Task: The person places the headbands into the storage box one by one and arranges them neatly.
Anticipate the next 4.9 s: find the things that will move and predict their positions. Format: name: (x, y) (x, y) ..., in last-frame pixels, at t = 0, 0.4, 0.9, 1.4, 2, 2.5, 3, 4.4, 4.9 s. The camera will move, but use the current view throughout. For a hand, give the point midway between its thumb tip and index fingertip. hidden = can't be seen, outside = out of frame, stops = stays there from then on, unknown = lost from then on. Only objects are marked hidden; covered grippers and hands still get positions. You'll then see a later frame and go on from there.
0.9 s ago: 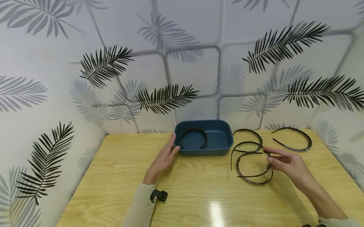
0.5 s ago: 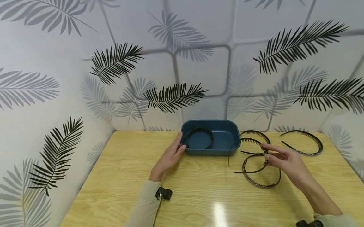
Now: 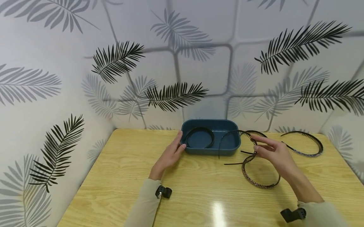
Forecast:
black toothed headband: (238, 147) (229, 140) (220, 133) (212, 127) (206, 128) (203, 130) (201, 133) (200, 136) (200, 137)
right hand: (248, 139) (240, 133) (231, 125) (225, 122) (217, 123) (215, 125) (212, 126) (210, 130) (210, 130)

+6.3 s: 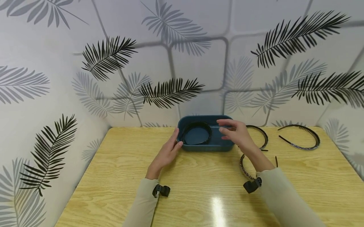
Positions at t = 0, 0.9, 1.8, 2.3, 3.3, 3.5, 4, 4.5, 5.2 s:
right hand: (217, 124) (237, 125) (256, 130) (260, 130) (260, 135) (259, 135) (257, 137) (258, 136) (262, 133)

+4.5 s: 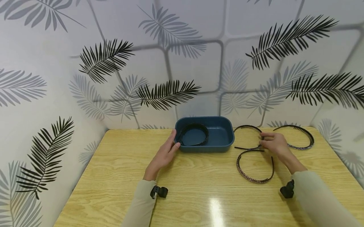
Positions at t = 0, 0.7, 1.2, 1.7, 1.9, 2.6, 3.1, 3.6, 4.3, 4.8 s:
black toothed headband with pale decoration: (249, 137) (250, 137) (252, 134) (253, 132) (253, 131) (249, 127) (241, 126) (233, 125) (221, 124) (216, 123)
right hand: (254, 136) (258, 134) (261, 132) (263, 131) (263, 129) (258, 125) (251, 124) (243, 123) (232, 121) (227, 120)

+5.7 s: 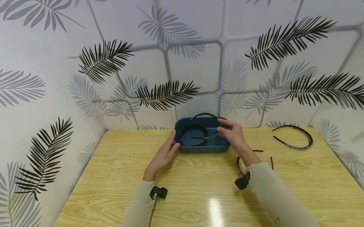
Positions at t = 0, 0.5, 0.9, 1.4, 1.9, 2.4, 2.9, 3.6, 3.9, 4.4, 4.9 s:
black toothed headband with pale decoration: (205, 126) (200, 127) (197, 128) (194, 130) (194, 132) stops
right hand: (216, 123) (212, 123) (209, 124) (207, 125) (205, 126) (205, 127) (204, 128) (207, 125) (208, 123) (215, 120) (225, 123)

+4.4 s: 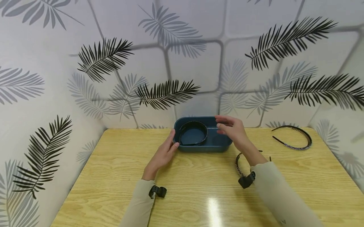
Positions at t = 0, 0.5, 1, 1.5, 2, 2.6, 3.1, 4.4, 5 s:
right hand: (215, 120) (225, 123) (238, 125) (256, 127) (275, 130) (289, 132) (294, 134) (297, 138) (297, 139)

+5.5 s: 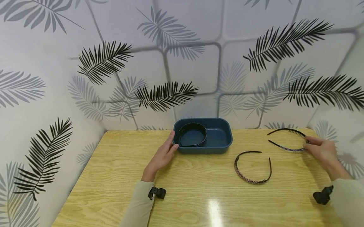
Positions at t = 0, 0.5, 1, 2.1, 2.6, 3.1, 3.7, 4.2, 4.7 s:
black toothed headband with blue decoration: (288, 139) (285, 139) (282, 139) (270, 135) (263, 134) (254, 134) (243, 134) (229, 132) (216, 131)

